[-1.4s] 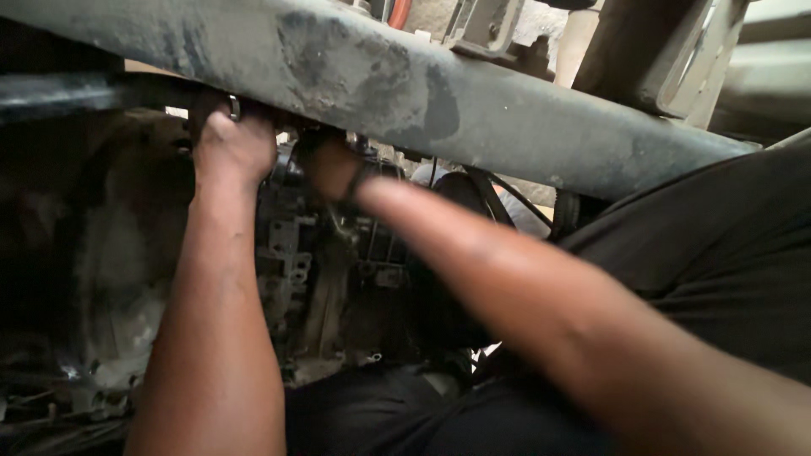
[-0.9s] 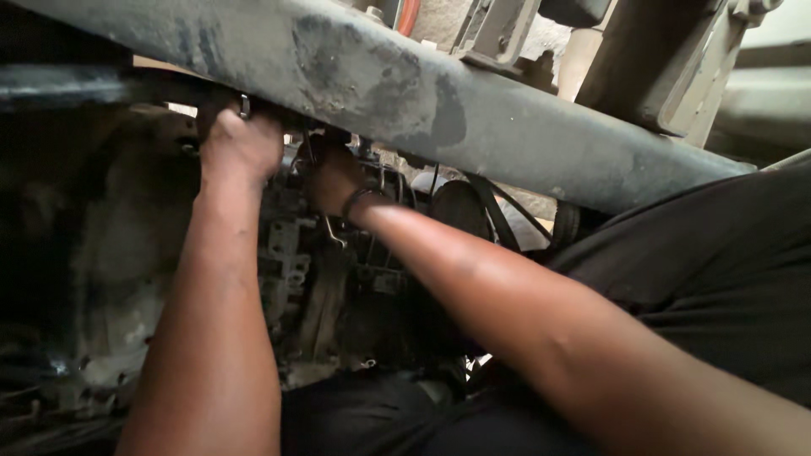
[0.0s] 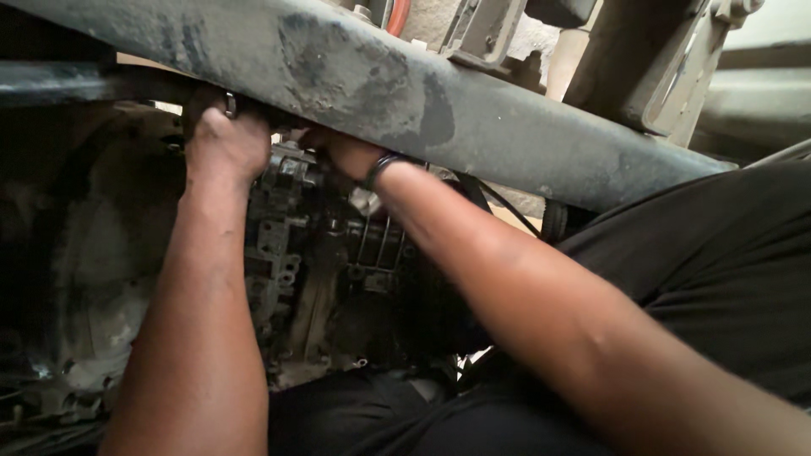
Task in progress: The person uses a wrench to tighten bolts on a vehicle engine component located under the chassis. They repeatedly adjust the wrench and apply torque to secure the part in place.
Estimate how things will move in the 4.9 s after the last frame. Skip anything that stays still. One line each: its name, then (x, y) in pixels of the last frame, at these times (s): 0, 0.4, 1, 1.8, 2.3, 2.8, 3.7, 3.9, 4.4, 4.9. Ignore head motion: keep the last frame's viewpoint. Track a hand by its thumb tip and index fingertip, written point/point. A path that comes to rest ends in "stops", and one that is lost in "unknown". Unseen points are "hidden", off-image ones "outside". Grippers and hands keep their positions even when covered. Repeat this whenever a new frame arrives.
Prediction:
silver ring wrench: (355, 190) (331, 213) (337, 209) (347, 201) (348, 198) (359, 178) (319, 219) (366, 173) (361, 185) (334, 211)
right hand: (309, 139)/(309, 141) (300, 162)/(299, 152) (307, 165)/(298, 152) (314, 146)/(313, 136) (323, 147)/(318, 143) (308, 138)/(309, 147) (305, 188)/(296, 156) (314, 160)/(314, 145) (305, 161)/(310, 157) (307, 161)/(301, 151)

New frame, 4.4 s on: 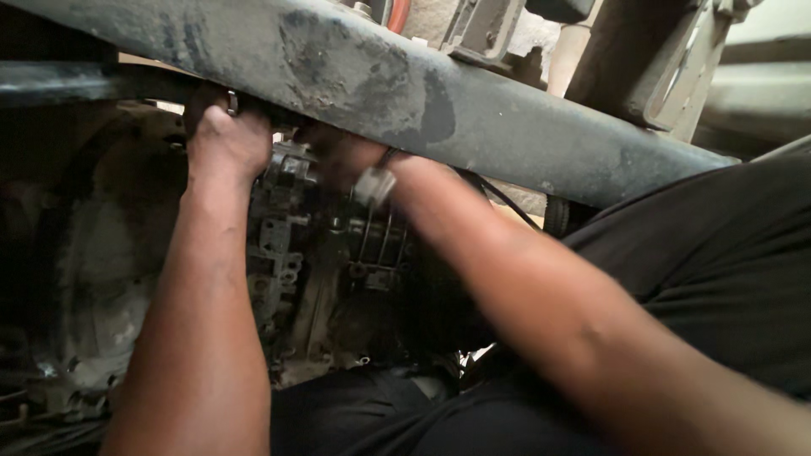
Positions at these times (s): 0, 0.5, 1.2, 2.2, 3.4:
silver ring wrench: (362, 181) (336, 208) (350, 201) (365, 180) (331, 210)
right hand: (306, 158)/(311, 154) (308, 158)/(302, 148) (323, 151)/(317, 141) (319, 149)/(319, 145) (302, 151)/(299, 138)

